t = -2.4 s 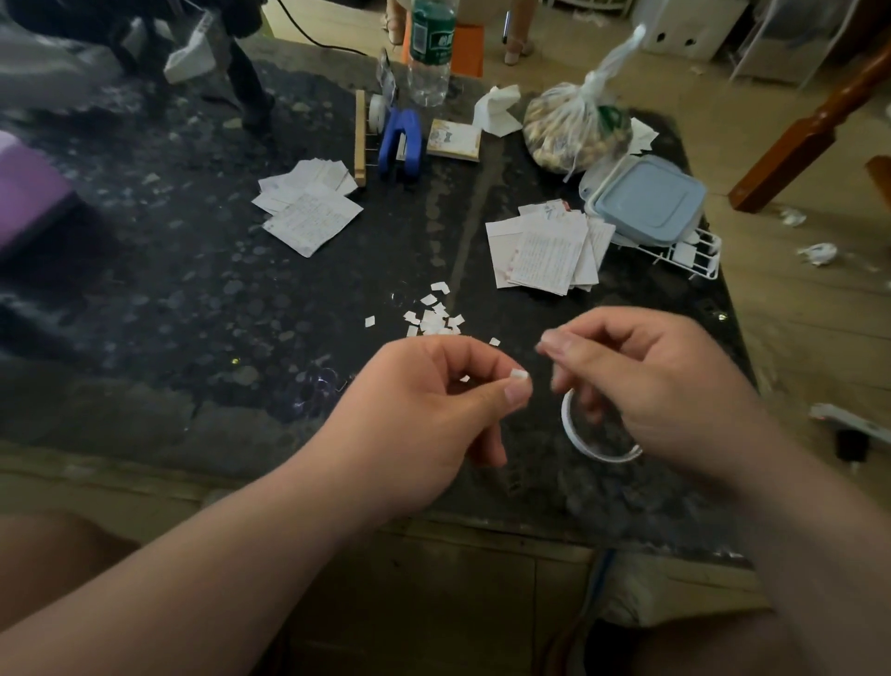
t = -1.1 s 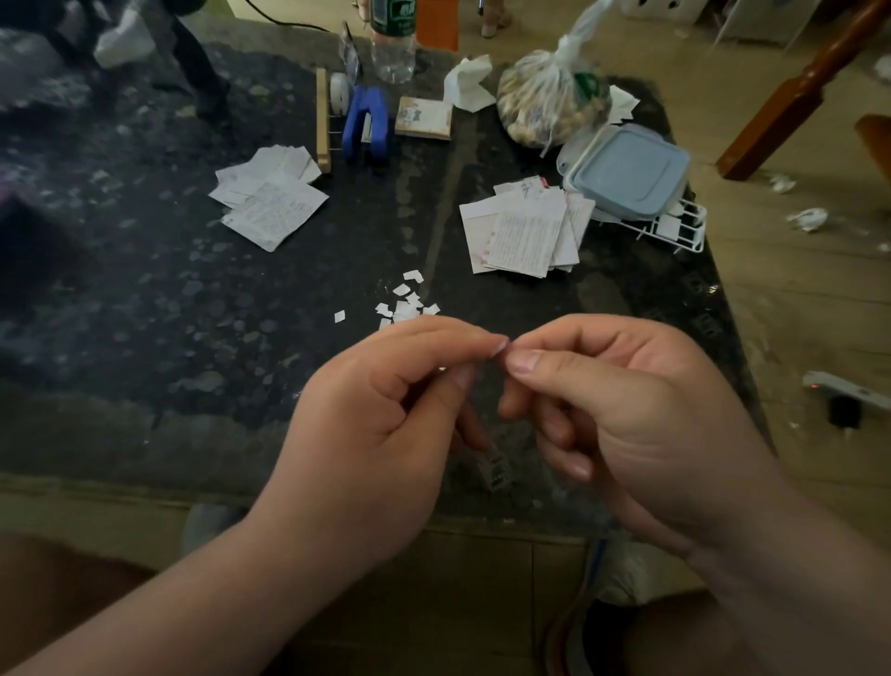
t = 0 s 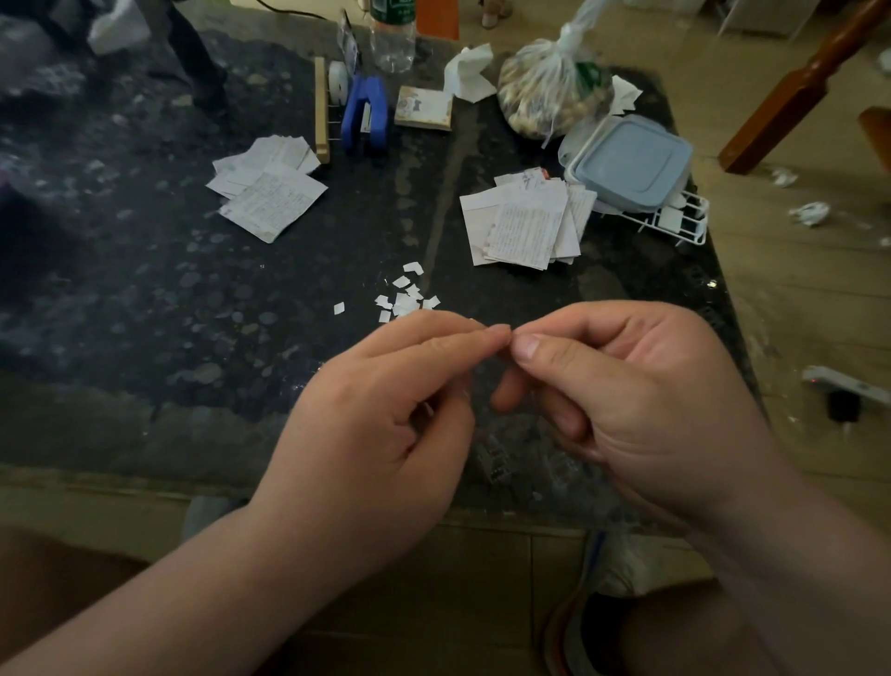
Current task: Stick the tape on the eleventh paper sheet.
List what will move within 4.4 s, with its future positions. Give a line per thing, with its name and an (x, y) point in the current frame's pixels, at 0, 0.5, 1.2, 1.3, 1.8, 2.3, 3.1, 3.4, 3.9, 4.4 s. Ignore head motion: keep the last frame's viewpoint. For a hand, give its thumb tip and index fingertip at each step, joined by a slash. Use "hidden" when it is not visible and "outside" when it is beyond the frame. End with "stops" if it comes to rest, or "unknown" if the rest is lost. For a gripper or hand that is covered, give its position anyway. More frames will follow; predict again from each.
left hand: (453, 375)/(504, 325) (454, 371)/(500, 322) (454, 369)/(500, 323) (456, 371)/(503, 323) (454, 370)/(502, 322) (453, 367)/(501, 316) (456, 425)/(524, 329) (457, 437)/(527, 334) (455, 430)/(524, 333) (462, 426)/(525, 315)
right hand: (527, 346)/(501, 365) (519, 345)/(503, 370) (515, 342)/(502, 364) (516, 342)/(504, 366) (524, 348)/(496, 366) (525, 356)/(500, 362) (507, 343)/(505, 354) (511, 350)/(501, 365) (509, 352)/(503, 370) (516, 327)/(508, 314)

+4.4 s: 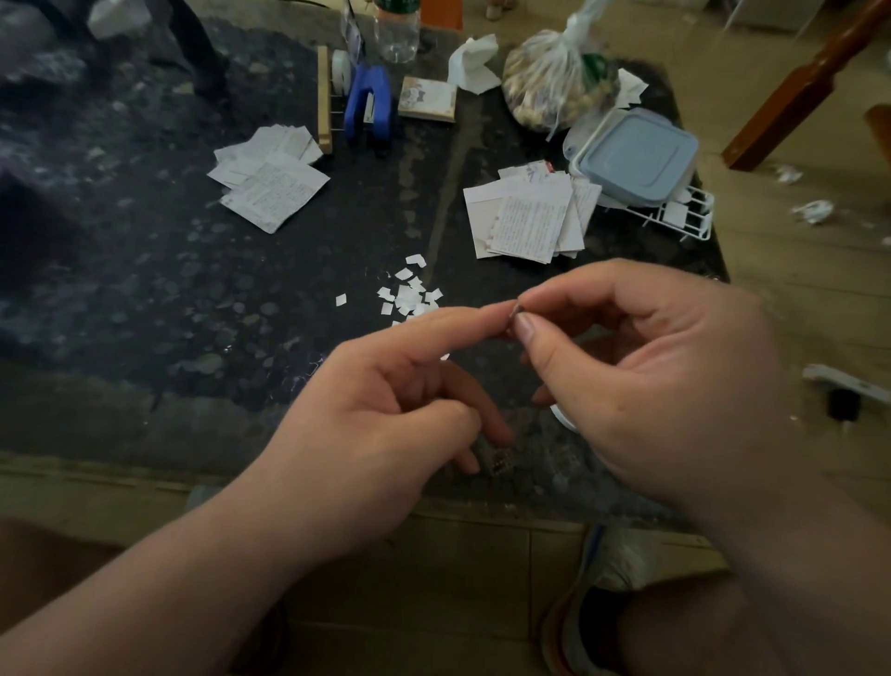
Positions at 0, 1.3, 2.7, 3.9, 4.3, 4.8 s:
paper sheet with red characters: (274, 192) (274, 192) (274, 192) (246, 177) (282, 144) (488, 394)
left hand: (466, 418)/(531, 305) (463, 417)/(527, 306) (354, 282)/(358, 297) (6, 197)/(96, 216) (104, 199)/(122, 210) (430, 361)/(404, 285)
right hand: (521, 318)/(514, 304) (525, 312)/(522, 312) (458, 325)/(454, 330) (243, 209)/(249, 189) (282, 104)/(290, 136) (452, 317)/(437, 338)

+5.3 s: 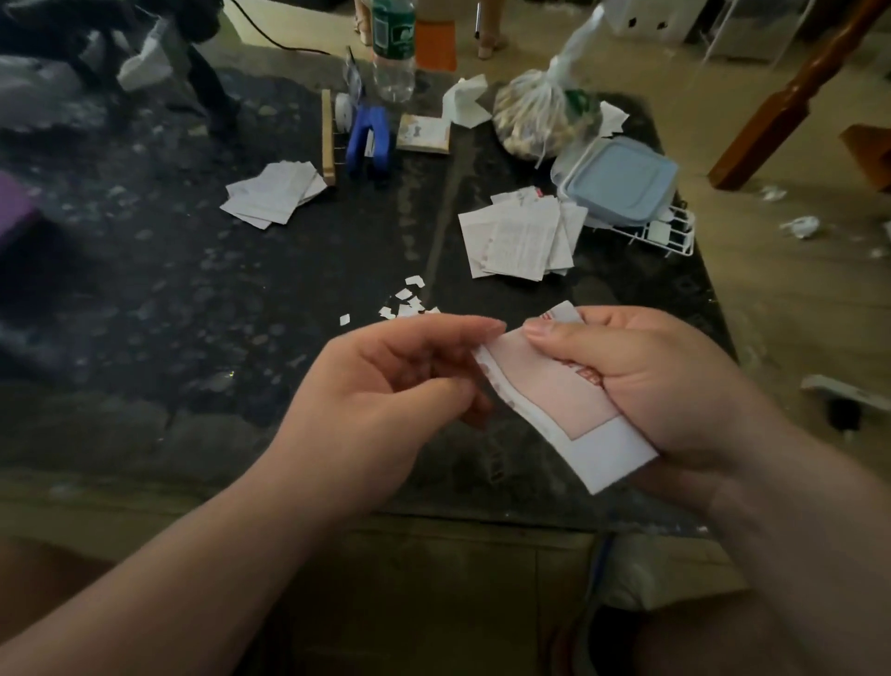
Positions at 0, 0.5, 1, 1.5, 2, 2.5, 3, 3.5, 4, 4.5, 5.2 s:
paper sheet with red characters: (564, 397) (562, 375) (571, 403) (466, 330) (444, 360) (461, 332) (485, 409) (485, 465) (452, 422) stops
white tape roll: (568, 389) (568, 389) (568, 389) (568, 389) (568, 389) (568, 389) (568, 389) (568, 389) (550, 366) (534, 346) (503, 351)
left hand: (471, 395)/(504, 338) (480, 356)/(498, 303) (476, 380)/(494, 362) (444, 350)/(452, 377) (443, 353)/(468, 383) (453, 343)/(495, 383) (477, 373)/(479, 399) (402, 349)/(391, 372) (412, 305)/(419, 346) (437, 317)/(458, 339) (484, 342)/(500, 320)
right hand: (520, 337)/(508, 361) (521, 335)/(493, 350) (510, 360)/(498, 386) (542, 292)/(550, 287) (466, 365)/(461, 364) (491, 325)/(485, 342) (501, 325)/(493, 360) (482, 446)/(498, 457) (501, 356)/(528, 346) (526, 386)/(547, 388) (493, 357)/(503, 377)

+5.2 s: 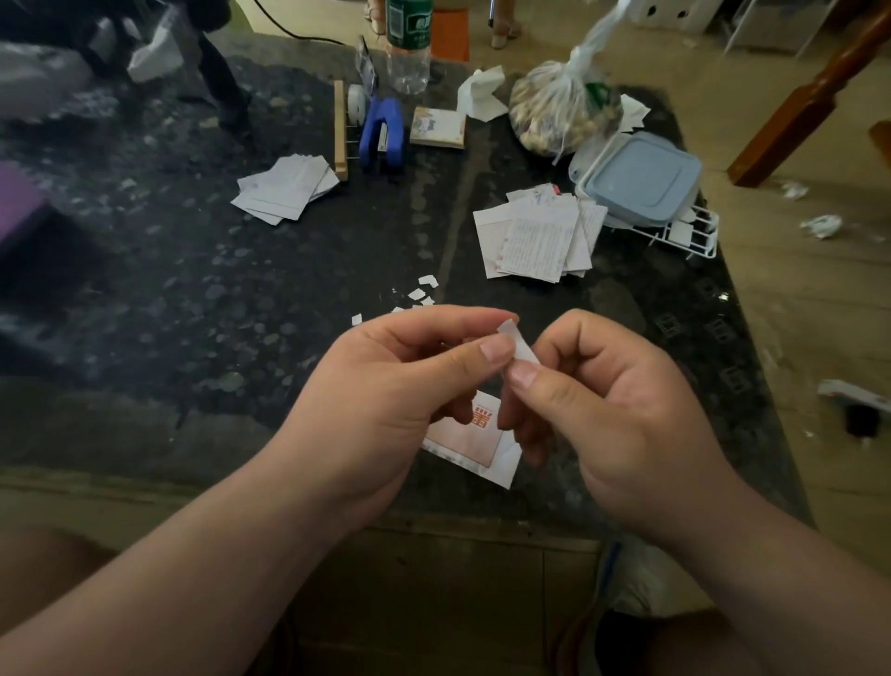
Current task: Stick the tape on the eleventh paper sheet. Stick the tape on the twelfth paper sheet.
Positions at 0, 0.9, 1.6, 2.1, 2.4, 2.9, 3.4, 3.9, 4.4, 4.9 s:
white tape roll: (530, 369) (530, 394) (494, 351) (584, 370) (579, 382) hidden hidden hidden hidden hidden
small piece of double-sided tape: hidden hidden hidden (468, 349) (490, 361) (505, 364) (505, 372) (505, 367) (507, 353) (514, 338)
left hand: (507, 356)/(524, 332) (497, 331)/(514, 309) (447, 278)/(444, 301) (469, 355)/(484, 369) (487, 372)/(505, 370) (487, 389)/(521, 378) (456, 426)/(527, 389) (463, 433)/(530, 373) (475, 425)/(522, 348) (474, 413)/(535, 336)
right hand: (515, 371)/(524, 391) (499, 327)/(479, 357) (447, 383)/(447, 398) (547, 364)/(559, 310) (538, 335)/(538, 341) (513, 374)/(511, 381) (507, 381)/(508, 401) (505, 376)/(500, 388) (508, 364)/(497, 370) (511, 343)/(513, 351)

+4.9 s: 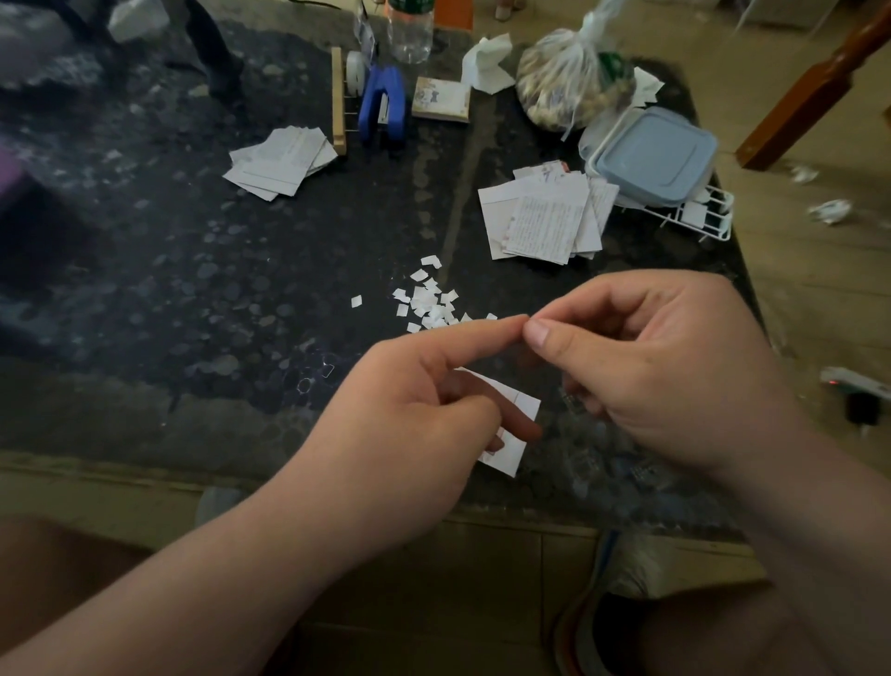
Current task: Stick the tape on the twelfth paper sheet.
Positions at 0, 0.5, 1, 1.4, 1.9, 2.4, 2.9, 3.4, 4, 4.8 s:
paper sheet with red characters: (480, 422) (480, 422) (480, 422) (480, 422) (480, 422) (480, 422) (480, 422) (480, 422) (480, 422) (496, 387)
small piece of double-sided tape: (528, 321) (539, 315) (539, 310) (537, 311) (533, 312) (530, 320) (501, 327) hidden hidden hidden
left hand: (483, 400)/(551, 319) (476, 398)/(560, 314) (490, 391)/(547, 286) (490, 391)/(542, 285) (485, 388)/(533, 284) (493, 400)/(544, 309) (502, 349)/(521, 336) (352, 277)/(381, 288) (326, 313)/(340, 309) (448, 396)/(438, 352)
right hand: (525, 326)/(526, 335) (551, 334)/(529, 354) (548, 331)/(520, 347) (547, 327)/(516, 341) (550, 328)/(515, 339) (533, 331)/(520, 341) (512, 336)/(507, 355) (468, 298)/(469, 309) (453, 365)/(477, 325) (521, 414)/(528, 370)

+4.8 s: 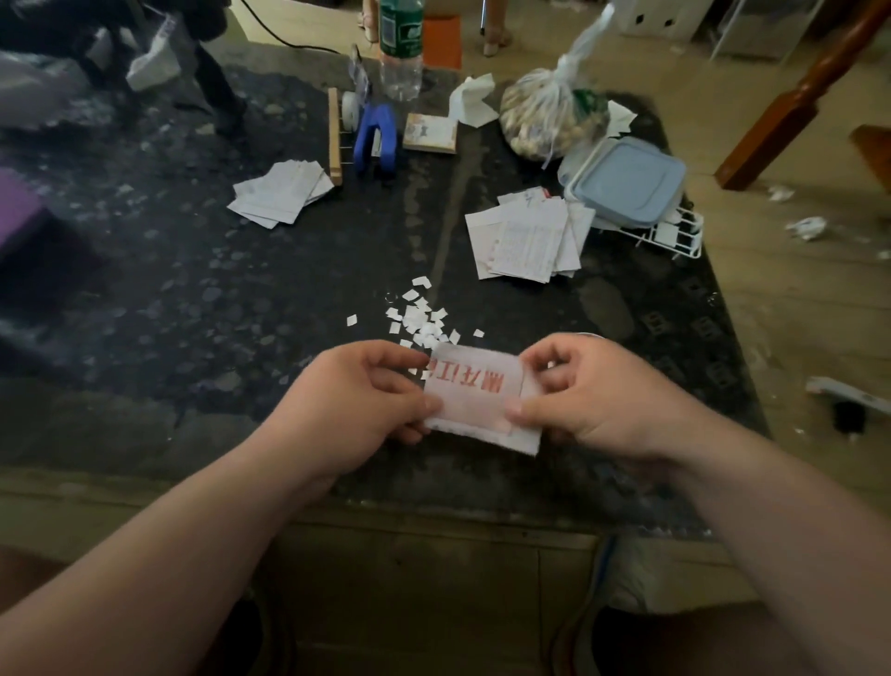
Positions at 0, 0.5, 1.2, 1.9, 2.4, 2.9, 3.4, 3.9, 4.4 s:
paper sheet with red characters: (483, 397) (501, 362) (512, 385) (454, 346) (461, 347) (461, 355) (482, 439) (490, 425) (485, 421)
left hand: (437, 405)/(428, 365) (446, 363)/(436, 310) (442, 380)/(452, 343) (423, 353)/(429, 386) (443, 364)/(464, 372) (443, 353)/(459, 361) (416, 311)/(466, 384) (467, 375)/(470, 392) (441, 421)/(434, 446)
right hand: (505, 421)/(511, 380) (489, 360)/(472, 366) (506, 391)/(515, 417) (558, 288)/(531, 313) (456, 355)/(468, 353) (455, 353)/(472, 362) (455, 351)/(455, 369) (469, 356)/(461, 367) (496, 403)/(482, 406)

